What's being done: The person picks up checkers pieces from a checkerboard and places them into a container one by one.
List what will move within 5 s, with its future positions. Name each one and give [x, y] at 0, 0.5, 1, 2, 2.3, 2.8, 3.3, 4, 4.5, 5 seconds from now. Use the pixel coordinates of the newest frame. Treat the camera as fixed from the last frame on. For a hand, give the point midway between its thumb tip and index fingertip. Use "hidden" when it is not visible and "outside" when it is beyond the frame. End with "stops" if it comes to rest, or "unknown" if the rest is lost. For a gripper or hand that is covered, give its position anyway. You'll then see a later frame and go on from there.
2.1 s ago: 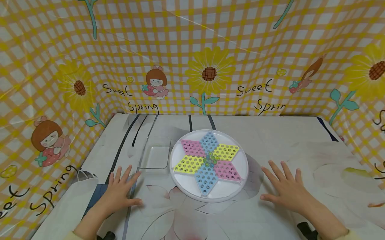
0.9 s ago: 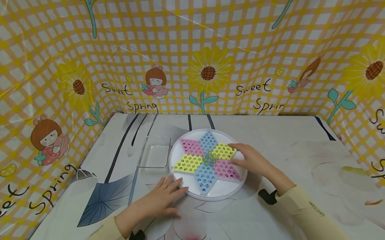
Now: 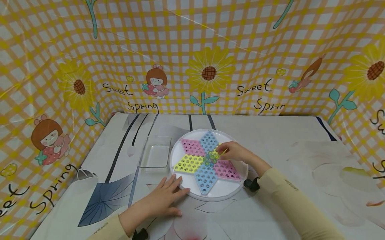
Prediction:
right hand: [228, 154] [227, 157] [227, 158] [227, 157] [227, 157] [229, 155] [242, 163] [249, 166] stops

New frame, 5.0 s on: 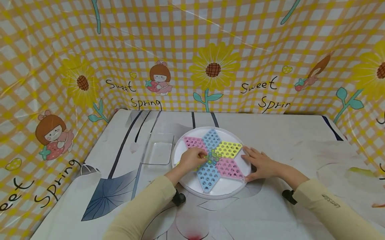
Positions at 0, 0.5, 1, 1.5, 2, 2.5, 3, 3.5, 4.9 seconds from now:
green glass marble: [208, 157] [208, 157] [206, 156] [199, 145] [176, 136] [160, 137] [154, 140] [153, 141] hidden
left hand: [217, 157] [218, 157] [216, 155] [209, 146] [187, 137] [172, 138] [165, 140] [165, 141] [199, 142]

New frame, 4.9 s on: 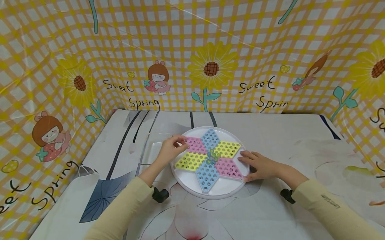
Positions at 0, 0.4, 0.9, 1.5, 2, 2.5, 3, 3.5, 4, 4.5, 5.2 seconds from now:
yellow-green glass marble: hidden [209, 161] [209, 161] [208, 162] [208, 161] [205, 154] [200, 146] [190, 138] [174, 135] [160, 138] [158, 142]
left hand: [198, 142] [209, 148] [216, 158] [219, 161] [218, 161] [215, 153] [211, 146] [200, 138] [185, 134] [171, 136] [169, 141]

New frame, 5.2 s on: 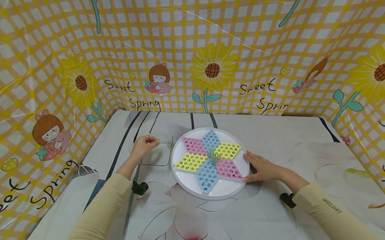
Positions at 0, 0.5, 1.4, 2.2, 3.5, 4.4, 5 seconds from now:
yellow-green glass marble: [159, 142] [167, 154] stops
left hand: [169, 141] [168, 141] [192, 137] [216, 147] [219, 154] stops

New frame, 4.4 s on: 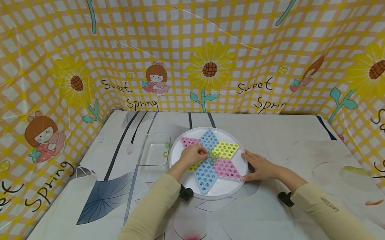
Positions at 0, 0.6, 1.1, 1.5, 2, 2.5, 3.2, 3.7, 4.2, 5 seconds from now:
blue-green glass marble: [208, 155] [206, 153] [203, 147] [200, 142] [191, 137] [177, 132] [156, 134] [153, 139] [153, 139] [166, 148]
left hand: [217, 155] [216, 153] [214, 146] [209, 142] [201, 138] [186, 133] [167, 134] [163, 139] [163, 139] [178, 136]

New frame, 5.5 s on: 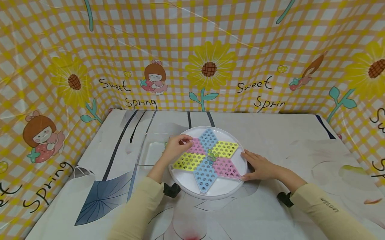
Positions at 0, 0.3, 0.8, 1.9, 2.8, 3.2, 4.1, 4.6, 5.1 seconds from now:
green glass marble: hidden hidden [210, 156] [209, 157] [209, 151] [205, 145] [186, 132] [171, 133] [160, 136]
left hand: [203, 142] [213, 148] [219, 155] [219, 158] [219, 150] [217, 145] [196, 133] [182, 132] [171, 136]

